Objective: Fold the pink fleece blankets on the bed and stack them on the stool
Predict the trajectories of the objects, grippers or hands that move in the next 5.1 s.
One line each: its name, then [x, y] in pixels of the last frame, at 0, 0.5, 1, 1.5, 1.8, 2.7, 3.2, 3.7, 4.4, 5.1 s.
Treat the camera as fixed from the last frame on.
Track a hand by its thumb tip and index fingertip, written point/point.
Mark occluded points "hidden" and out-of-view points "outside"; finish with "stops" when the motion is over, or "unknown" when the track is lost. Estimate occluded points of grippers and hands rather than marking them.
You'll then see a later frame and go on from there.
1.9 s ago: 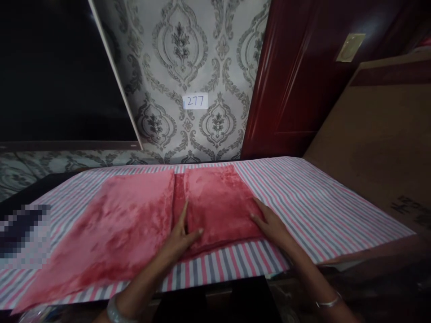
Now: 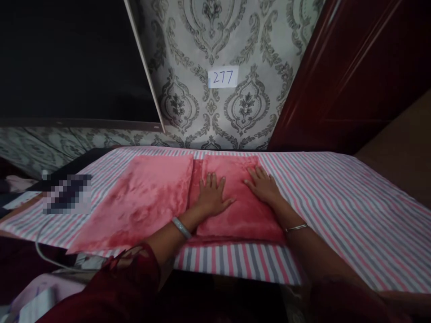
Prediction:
left hand: [236, 199]/[224, 176] [232, 169]/[223, 155] unknown
right hand: [245, 177]/[249, 167] [242, 161]/[242, 155] [239, 167]/[241, 161] [250, 173]/[253, 160] [252, 212]/[254, 195] [249, 209]/[250, 192] [208, 213]/[209, 194] [204, 206]/[205, 190] [185, 173]/[184, 163] [177, 176]/[178, 167]

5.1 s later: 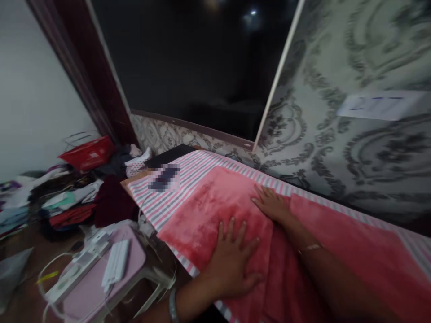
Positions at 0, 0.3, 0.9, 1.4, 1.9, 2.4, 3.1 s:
pink fleece blanket: [276, 247] [276, 247] [276, 247] [276, 247] [273, 252] [262, 240] [330, 266]
left hand: [265, 283]/[261, 239] [282, 275]/[278, 239] outside/[320, 288] [189, 204]/[185, 194] [191, 211]/[187, 198] [193, 226]/[200, 207] outside
right hand: [252, 197]/[253, 187] [298, 192]/[296, 181] [295, 210]/[295, 196] [294, 207]/[296, 194] [239, 188]/[232, 175] [209, 174]/[208, 178] [341, 151]/[325, 140]

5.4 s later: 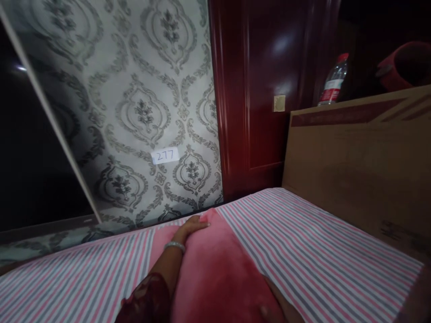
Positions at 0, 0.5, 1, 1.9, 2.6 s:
pink fleece blanket: [215, 269] [199, 231] [195, 280] [191, 275] [184, 282]
left hand: [208, 223]/[205, 224] [157, 182]/[153, 184] outside unknown

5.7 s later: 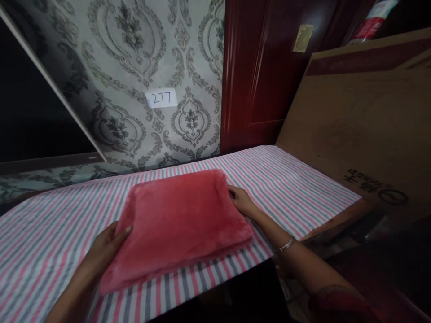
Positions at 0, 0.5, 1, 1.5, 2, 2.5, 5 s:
pink fleece blanket: [181, 224] [185, 220] [190, 218] [192, 217] [183, 215] [183, 217] [197, 229]
left hand: [137, 224]/[133, 227] [132, 232]/[133, 232] [139, 189]/[134, 187] [141, 191]/[143, 188] [127, 244]/[121, 227] [115, 251]/[112, 237] unknown
right hand: [220, 198]/[216, 193] [224, 202]/[222, 192] [216, 172]/[215, 170] [218, 179]/[214, 175] [231, 211]/[231, 193] [236, 215]/[238, 197] [212, 180]/[214, 178]

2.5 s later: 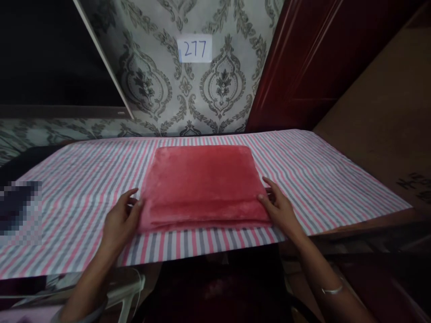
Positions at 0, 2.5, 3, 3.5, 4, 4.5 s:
pink fleece blanket: [203, 184] [213, 198] [217, 180] [216, 184] [206, 181] [202, 182]
right hand: [259, 192]/[262, 176] [237, 154]/[237, 153] unknown

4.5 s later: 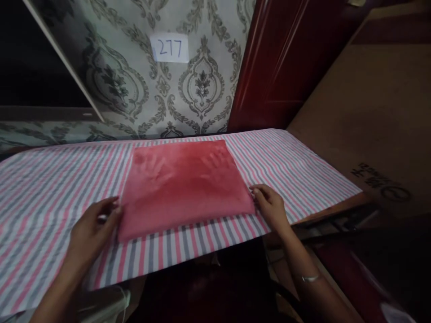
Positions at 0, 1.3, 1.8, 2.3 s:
pink fleece blanket: [185, 187] [195, 191] [190, 186] [182, 186]
left hand: [126, 205]/[123, 198] [123, 237]/[122, 251] [110, 234]/[111, 249] [124, 221]/[121, 236]

